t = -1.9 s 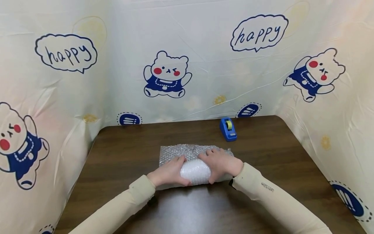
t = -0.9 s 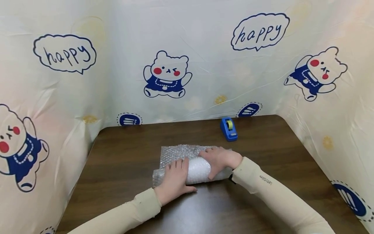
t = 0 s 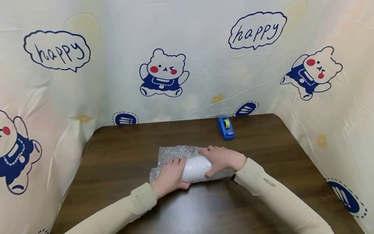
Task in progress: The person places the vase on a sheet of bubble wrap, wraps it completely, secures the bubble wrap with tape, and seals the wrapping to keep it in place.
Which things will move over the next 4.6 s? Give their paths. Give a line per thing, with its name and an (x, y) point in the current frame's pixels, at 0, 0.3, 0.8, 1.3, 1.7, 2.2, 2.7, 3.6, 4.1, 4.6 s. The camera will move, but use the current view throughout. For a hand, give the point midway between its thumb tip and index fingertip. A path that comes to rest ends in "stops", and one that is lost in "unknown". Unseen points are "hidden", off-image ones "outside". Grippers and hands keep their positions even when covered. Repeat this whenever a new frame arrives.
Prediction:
right hand: (196, 165) (198, 163) (199, 163) (199, 164) (199, 161) (191, 174) (192, 174) (191, 174) (190, 172) (189, 167)

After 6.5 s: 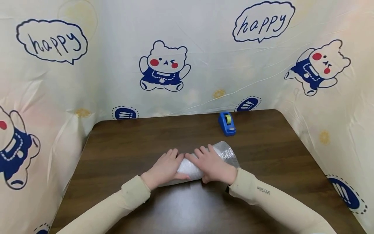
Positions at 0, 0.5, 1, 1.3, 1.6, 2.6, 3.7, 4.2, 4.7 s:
white vase in bubble wrap: (193, 167) (191, 164) (191, 163) (192, 161) (193, 160) (195, 167) (193, 160) (192, 159) (194, 161)
right hand: (188, 168) (187, 164) (187, 162) (187, 160) (192, 164) (193, 168) (192, 159) stops

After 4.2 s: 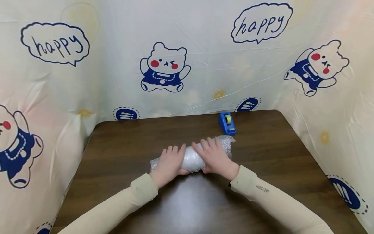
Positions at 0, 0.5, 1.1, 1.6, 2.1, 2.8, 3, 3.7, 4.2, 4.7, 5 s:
right hand: (192, 158) (193, 160) (192, 161) (189, 158) (189, 157) (206, 138) (221, 124) (229, 126) stops

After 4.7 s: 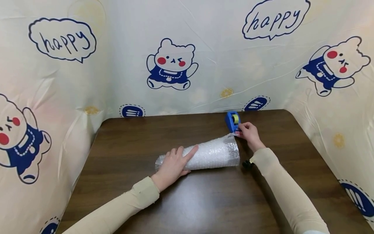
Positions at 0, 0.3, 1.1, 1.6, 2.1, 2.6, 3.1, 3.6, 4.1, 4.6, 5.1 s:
right hand: (234, 125) (235, 125) (236, 129) (236, 129) (239, 136) (240, 134) (240, 136) (242, 132) (236, 124) (236, 127) (235, 129)

